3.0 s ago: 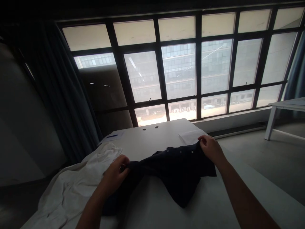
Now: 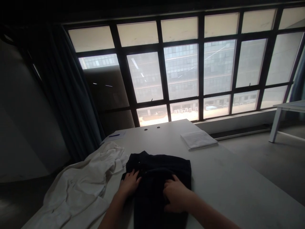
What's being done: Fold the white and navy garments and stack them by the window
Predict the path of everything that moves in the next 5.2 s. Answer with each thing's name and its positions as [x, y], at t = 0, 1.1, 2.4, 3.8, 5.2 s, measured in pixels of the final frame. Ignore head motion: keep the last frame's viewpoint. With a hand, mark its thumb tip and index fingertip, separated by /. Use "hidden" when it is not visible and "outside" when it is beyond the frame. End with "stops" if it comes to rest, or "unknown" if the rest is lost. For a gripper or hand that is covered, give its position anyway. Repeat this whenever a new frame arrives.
navy button shirt: [160, 188] [162, 167] [166, 163] [167, 161] [167, 169]
left hand: [140, 177]/[139, 171] [148, 175]/[145, 168] [164, 195]/[161, 186] [163, 190]/[161, 175] [163, 192]/[165, 195]
right hand: [167, 214]/[166, 203] [193, 165]/[189, 167] [184, 164]/[185, 159] [174, 170]/[171, 170] [179, 163]/[179, 172]

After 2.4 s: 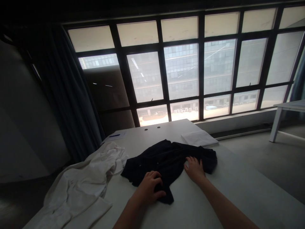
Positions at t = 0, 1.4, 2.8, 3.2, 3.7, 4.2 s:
navy button shirt: [167, 163] [168, 162] [168, 169] [168, 170] [162, 162] [160, 163]
left hand: [165, 196]/[163, 187] [164, 191]/[163, 175] [165, 192]/[166, 196] [162, 191]/[161, 175] [139, 175]/[143, 168] [162, 186]/[161, 184]
right hand: [185, 165]/[186, 159] [175, 170]/[172, 170] [180, 164]/[180, 172] [178, 164]/[180, 170] [191, 166]/[191, 162] [202, 162]/[199, 161]

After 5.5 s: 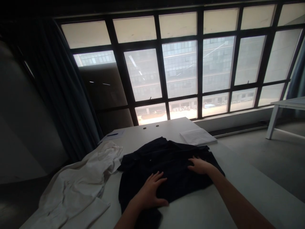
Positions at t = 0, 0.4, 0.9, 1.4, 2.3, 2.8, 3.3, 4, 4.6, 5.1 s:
navy button shirt: [167, 172] [167, 171] [167, 171] [175, 183] [176, 188] [178, 197] [177, 192] [177, 195] [178, 200] [178, 197]
left hand: [167, 209]/[167, 179] [162, 194]/[161, 173] [161, 203]/[158, 170] outside/[168, 186] [159, 185]/[151, 170] [158, 190]/[152, 193] [149, 174]/[146, 167] [150, 182]/[145, 171] [149, 182]/[150, 176] [161, 168]/[156, 160]
right hand: [189, 168]/[189, 160] [183, 164]/[183, 159] [169, 202]/[164, 174] [176, 194]/[181, 185] [181, 167]/[184, 158] [185, 191]/[194, 192] [196, 170]/[198, 163] [198, 164]/[200, 156] [190, 183]/[188, 177] [165, 181]/[163, 172]

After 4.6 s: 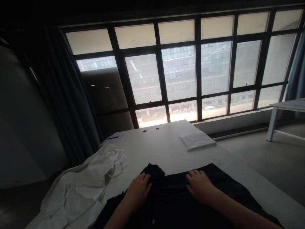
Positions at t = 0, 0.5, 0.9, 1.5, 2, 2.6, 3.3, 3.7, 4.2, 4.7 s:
navy button shirt: [177, 202] [177, 200] [178, 200] [180, 201] [180, 201] [180, 200] [180, 200] [180, 200] [180, 200] [180, 197]
left hand: [149, 185]/[150, 178] [161, 171]/[156, 163] [159, 167]/[156, 161] [162, 171]/[163, 165] [163, 172]/[161, 164] [163, 172]/[162, 164] [163, 172]/[161, 163] [161, 170]/[160, 164] [160, 169]/[161, 167] [161, 170]/[160, 167]
right hand: [189, 186]/[187, 180] [165, 184]/[163, 175] [166, 181]/[165, 172] stops

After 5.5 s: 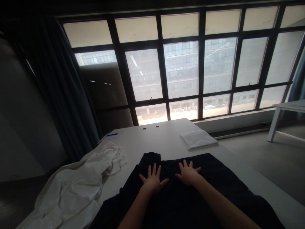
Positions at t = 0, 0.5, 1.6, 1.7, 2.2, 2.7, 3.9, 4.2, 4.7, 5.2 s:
left hand: [168, 179]/[160, 166] [153, 173]/[149, 163] [139, 175]/[138, 168] [139, 175]/[138, 169] [139, 175]/[138, 167] [139, 175]/[138, 169] [139, 175]/[139, 169] [139, 175]/[139, 169] [139, 175]/[139, 169] [138, 175]/[138, 167]
right hand: [176, 174]/[179, 164] [184, 169]/[185, 160] [212, 163]/[212, 155] [213, 162]/[212, 156] [211, 160]/[211, 152] [209, 162]/[209, 158] [215, 158]/[216, 155] [213, 162]/[215, 161] [213, 159]/[212, 155] [214, 161]/[214, 157]

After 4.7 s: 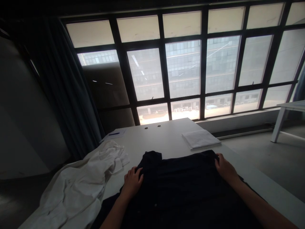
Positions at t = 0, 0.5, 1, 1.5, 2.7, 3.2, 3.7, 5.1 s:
navy button shirt: [181, 191] [181, 192] [181, 192] [181, 191] [180, 185] stops
left hand: [141, 175]/[142, 168] [141, 175]/[140, 166] [143, 176]/[146, 172] [155, 181]/[150, 169] [147, 162]/[147, 163] [146, 163]/[147, 164] [162, 180]/[162, 175] [138, 199]/[137, 183]
right hand: [216, 159]/[216, 156] [217, 161]/[218, 157] [219, 162]/[215, 157] [217, 162]/[214, 157] [210, 149]/[210, 147] [168, 185]/[168, 170] [166, 185]/[167, 171] [196, 188]/[198, 172]

